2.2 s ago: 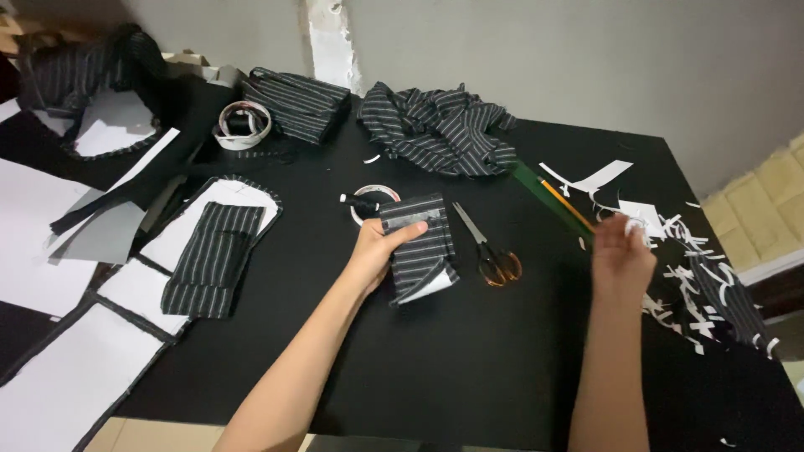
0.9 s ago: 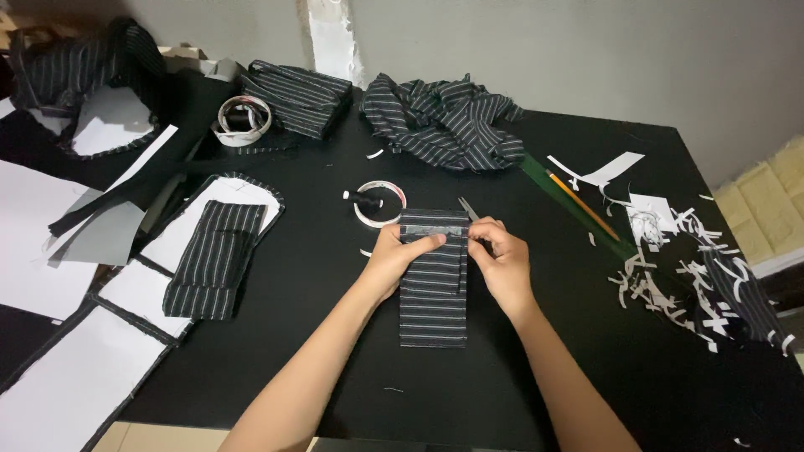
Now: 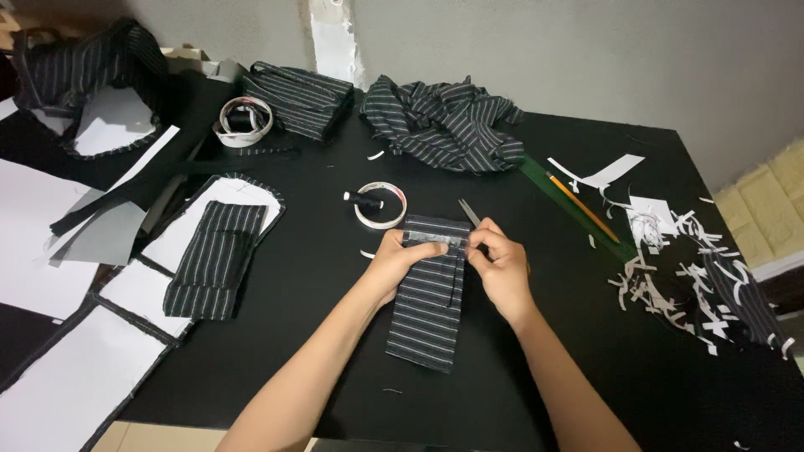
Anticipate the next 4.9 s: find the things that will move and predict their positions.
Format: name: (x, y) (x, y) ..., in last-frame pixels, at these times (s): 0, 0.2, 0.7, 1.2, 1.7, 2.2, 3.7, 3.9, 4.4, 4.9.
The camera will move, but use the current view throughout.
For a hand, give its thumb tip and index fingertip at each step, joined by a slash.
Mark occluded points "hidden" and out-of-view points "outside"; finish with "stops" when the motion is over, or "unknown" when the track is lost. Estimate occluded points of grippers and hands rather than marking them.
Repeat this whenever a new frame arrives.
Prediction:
pinstriped fabric piece with grey strip: (428, 293) (428, 293) (425, 297) (434, 286) (428, 287) (426, 293) (434, 285) (436, 284) (444, 295) (439, 285)
right hand: (464, 251)/(464, 254) (463, 251)/(464, 255) (460, 247)/(458, 250) (467, 243)/(463, 239) (462, 250)/(458, 249) (462, 253)/(457, 252) (456, 246)/(449, 242) (463, 249)/(454, 247) (470, 251)/(460, 253) (457, 249)/(451, 239)

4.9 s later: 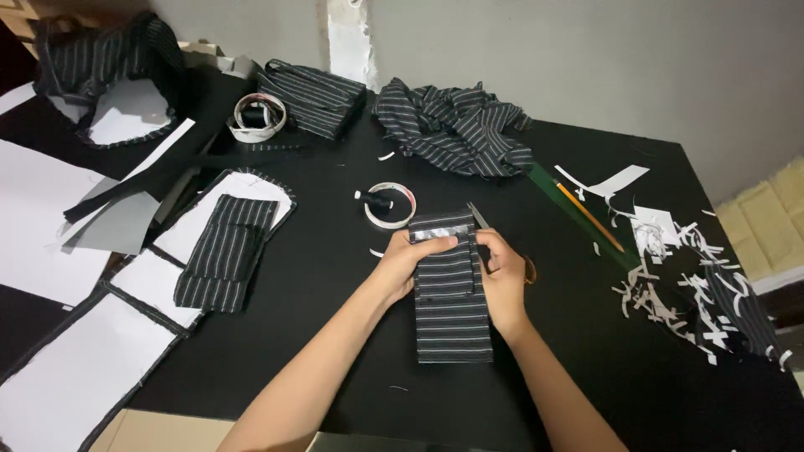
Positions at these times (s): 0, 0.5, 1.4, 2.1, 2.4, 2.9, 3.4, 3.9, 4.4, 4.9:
pinstriped fabric piece with grey strip: (450, 286) (457, 290) (446, 273) (431, 244) (455, 264) (454, 266) (453, 265) (462, 270) (457, 266) (454, 259)
left hand: (461, 238)/(453, 235) (464, 239)/(455, 237) (447, 235)/(440, 222) (424, 214)/(417, 212) (461, 233)/(453, 225) (462, 236)/(456, 227) (460, 236)/(455, 226) (461, 253)/(469, 252) (457, 239)/(459, 232) (456, 232)/(450, 225)
right hand: (468, 252)/(463, 242) (478, 243)/(471, 237) (502, 242)/(501, 244) (655, 237)/(660, 228) (473, 244)/(473, 233) (473, 243)/(471, 239) (473, 243)/(470, 239) (483, 253)/(471, 250) (473, 245)/(470, 255) (525, 224)/(503, 220)

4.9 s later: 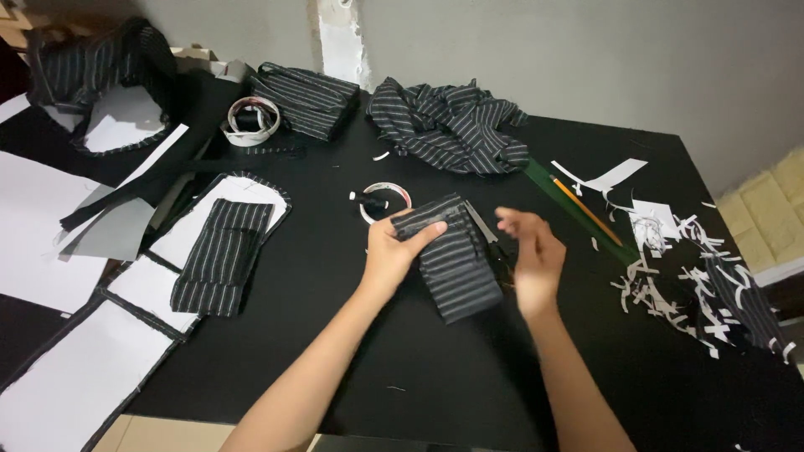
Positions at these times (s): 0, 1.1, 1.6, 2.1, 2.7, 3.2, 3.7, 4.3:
pinstriped fabric piece with grey strip: (448, 257) (431, 253) (450, 277) (450, 280) (445, 290) (454, 284) (447, 281) (442, 271)
left hand: (449, 230)/(443, 223) (425, 217)/(424, 214) (454, 236)/(449, 233) (457, 237)/(453, 235) (455, 243)/(452, 241) (457, 242)/(454, 239) (460, 241)/(456, 237) (452, 234)/(446, 228)
right hand: (519, 220)/(497, 217) (713, 273)/(712, 270) (473, 245)/(468, 239) (477, 245)/(473, 247) (478, 250)/(475, 252) (471, 244)/(469, 244) (474, 250)/(470, 242) (484, 226)/(484, 217)

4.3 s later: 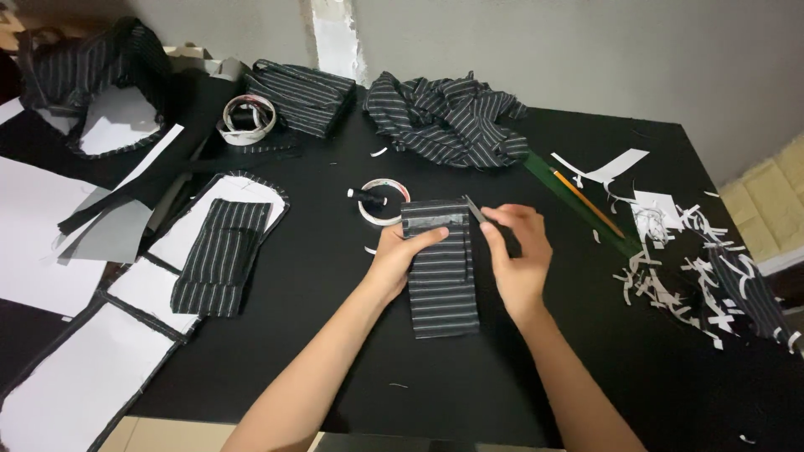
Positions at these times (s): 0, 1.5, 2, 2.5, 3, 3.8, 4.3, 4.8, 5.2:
pinstriped fabric piece with grey strip: (441, 267) (431, 251) (449, 260) (455, 260) (465, 265) (453, 257) (444, 258) (464, 283) (434, 257)
left hand: (450, 230)/(445, 225) (435, 215)/(425, 213) (457, 229)/(448, 222) (452, 246)/(463, 237) (460, 262)/(471, 247) (449, 241)/(459, 235) (448, 229)/(446, 222) (467, 249)/(465, 237) (433, 221)/(428, 217)
right hand: (482, 222)/(482, 213) (518, 214)/(517, 209) (464, 238)/(462, 233) (475, 242)/(470, 242) (481, 249)/(466, 242) (470, 247)/(464, 254) (488, 222)/(476, 230) (480, 236)/(472, 229) (626, 208)/(619, 213)

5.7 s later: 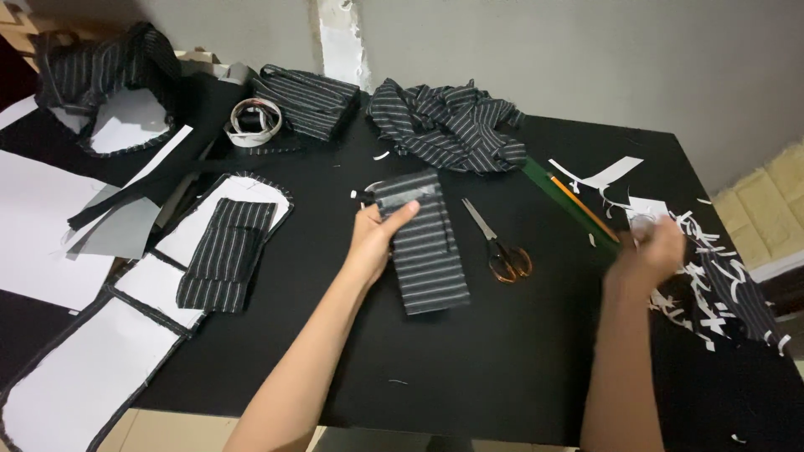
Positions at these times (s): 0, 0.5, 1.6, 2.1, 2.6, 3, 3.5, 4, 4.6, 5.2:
pinstriped fabric piece with grey strip: (422, 242) (449, 271) (445, 273) (445, 274) (443, 281) (446, 283) (456, 277) (451, 271) (423, 248) (437, 245)
left hand: (416, 209)/(416, 206) (456, 232)/(452, 233) (453, 235)/(451, 231) (452, 235)/(451, 234) (457, 239)/(453, 237) (455, 240)/(452, 239) (462, 243)/(459, 234) (457, 235)/(452, 227) (417, 212)/(410, 213) (439, 214)/(427, 210)
right hand: (654, 222)/(655, 226) (472, 242)/(470, 237) (475, 242)/(474, 240) (476, 243)/(474, 242) (473, 249)/(475, 250) (474, 253)/(474, 253) (469, 245)/(465, 242) (458, 237)/(462, 229) (552, 218)/(541, 216) (554, 209)/(556, 196)

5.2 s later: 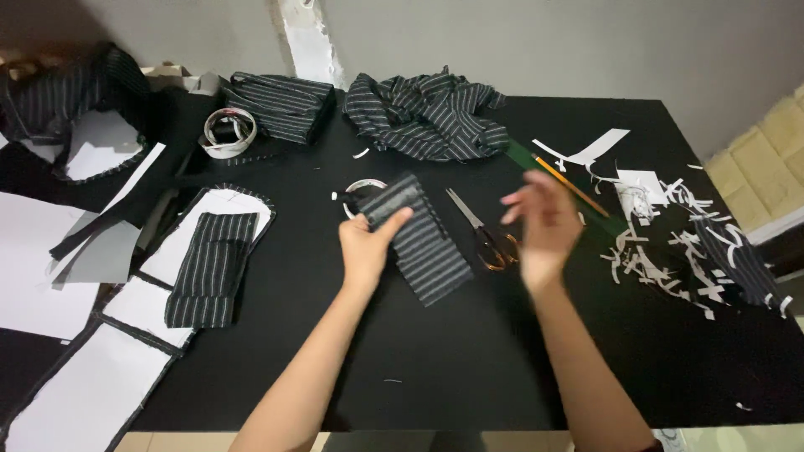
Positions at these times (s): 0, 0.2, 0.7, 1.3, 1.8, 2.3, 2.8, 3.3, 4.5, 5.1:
pinstriped fabric piece with grey strip: (417, 240) (435, 252) (438, 255) (442, 253) (434, 250) (435, 249) (449, 272) (420, 242) (434, 265) (433, 276)
left hand: (415, 208)/(404, 205) (436, 221)/(424, 214) (435, 227)/(429, 217) (438, 242)/(443, 232) (429, 225)/(423, 223) (424, 216)/(418, 210) (447, 239)/(443, 225) (405, 209)/(403, 207) (435, 228)/(434, 222) (440, 237)/(437, 231)
right hand: (532, 191)/(532, 178) (454, 227)/(452, 219) (447, 230)/(441, 223) (460, 232)/(455, 234) (446, 230)/(447, 242) (481, 205)/(469, 209) (458, 225)/(448, 226) (593, 191)/(589, 200) (460, 235)/(457, 233) (465, 236)/(464, 237)

